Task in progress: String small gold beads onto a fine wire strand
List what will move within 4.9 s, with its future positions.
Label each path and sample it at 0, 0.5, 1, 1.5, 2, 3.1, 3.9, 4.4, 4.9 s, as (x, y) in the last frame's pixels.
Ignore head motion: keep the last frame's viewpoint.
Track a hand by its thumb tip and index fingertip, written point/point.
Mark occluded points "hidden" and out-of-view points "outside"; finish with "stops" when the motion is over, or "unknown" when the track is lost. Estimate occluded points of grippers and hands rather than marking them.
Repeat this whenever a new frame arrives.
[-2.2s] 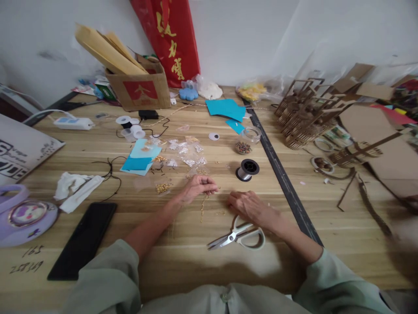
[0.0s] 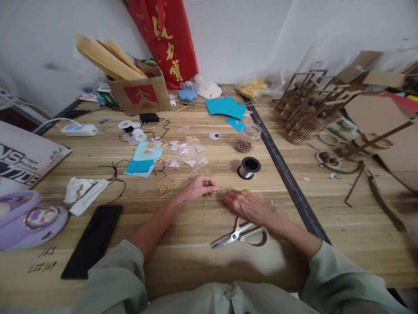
right hand: (229, 203)/(226, 204) (229, 196)/(231, 199) (228, 195)/(227, 194) (237, 192)/(231, 191) (235, 184)/(235, 186) (227, 187)/(228, 189) (226, 188)/(227, 191) stops

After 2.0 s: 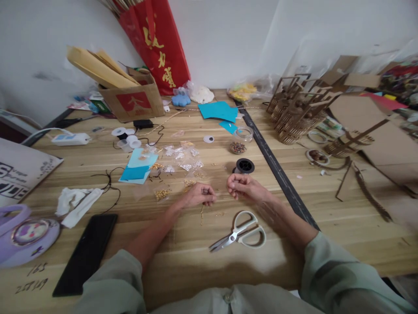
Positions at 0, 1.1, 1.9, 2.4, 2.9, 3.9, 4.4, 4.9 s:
fine wire strand with gold beads: (202, 210) (204, 205) stops
left hand: (219, 199)/(214, 200) (216, 192)/(213, 190) (214, 190)/(213, 188) (216, 193)/(213, 189) (217, 194)/(214, 189) (216, 192)/(218, 189) stops
right hand: (229, 186)/(230, 187) (222, 189)/(223, 192) (222, 190)/(223, 193) (222, 193)/(223, 194) stops

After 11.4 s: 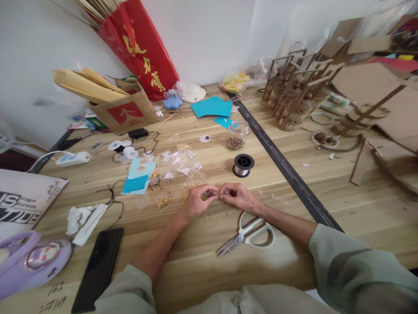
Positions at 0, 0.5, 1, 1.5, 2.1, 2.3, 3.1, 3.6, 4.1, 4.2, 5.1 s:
left hand: (217, 197)/(218, 193) (217, 196)/(219, 196) (214, 194)/(219, 191) (210, 193)/(220, 191) (215, 198)/(221, 198) (213, 196)/(218, 197) (209, 192)/(210, 189) (208, 191)/(211, 188) (210, 193)/(213, 188) (211, 193)/(213, 188) (206, 204)/(206, 208)
right hand: (220, 197)/(222, 199) (219, 198)/(221, 199) (219, 194)/(221, 196) (224, 188)/(222, 186) (218, 199)/(218, 197) (221, 199)/(219, 198) (214, 196)/(211, 186) (218, 193)/(216, 193) (219, 193)/(216, 196) (219, 193)/(216, 196) (233, 194)/(235, 198)

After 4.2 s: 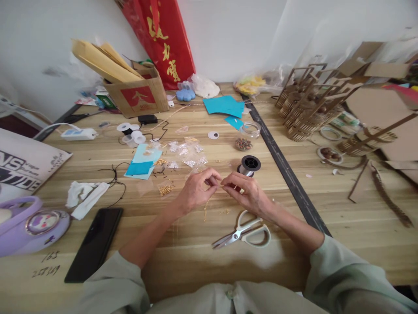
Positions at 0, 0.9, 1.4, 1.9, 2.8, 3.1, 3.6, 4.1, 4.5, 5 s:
left hand: (217, 187)/(220, 182) (208, 197)/(207, 201) (202, 199)/(201, 203) (205, 196)/(207, 198) (207, 194)/(206, 195) (211, 200)/(210, 198) (209, 197)/(209, 198) (207, 195)/(207, 198) (207, 197)/(205, 200) (205, 206)/(207, 209)
right hand: (226, 188)/(222, 190) (238, 192)/(239, 195) (242, 198)/(245, 203) (240, 198)/(243, 202) stops

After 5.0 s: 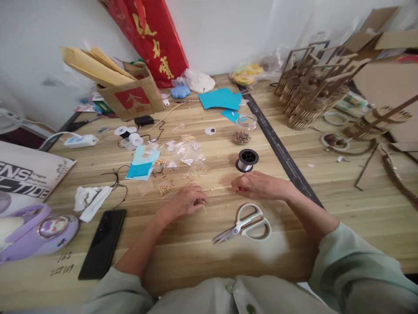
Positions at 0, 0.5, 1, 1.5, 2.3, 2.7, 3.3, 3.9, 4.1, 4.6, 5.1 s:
left hand: (204, 204)/(206, 206) (200, 210)/(200, 215) (207, 201)/(210, 203) (210, 197)/(210, 199) (202, 185)/(205, 185) (202, 183)/(203, 182) (203, 185)/(204, 184) (212, 193)/(212, 194) (211, 192)/(211, 195) (204, 188)/(207, 187) (204, 185)/(206, 185)

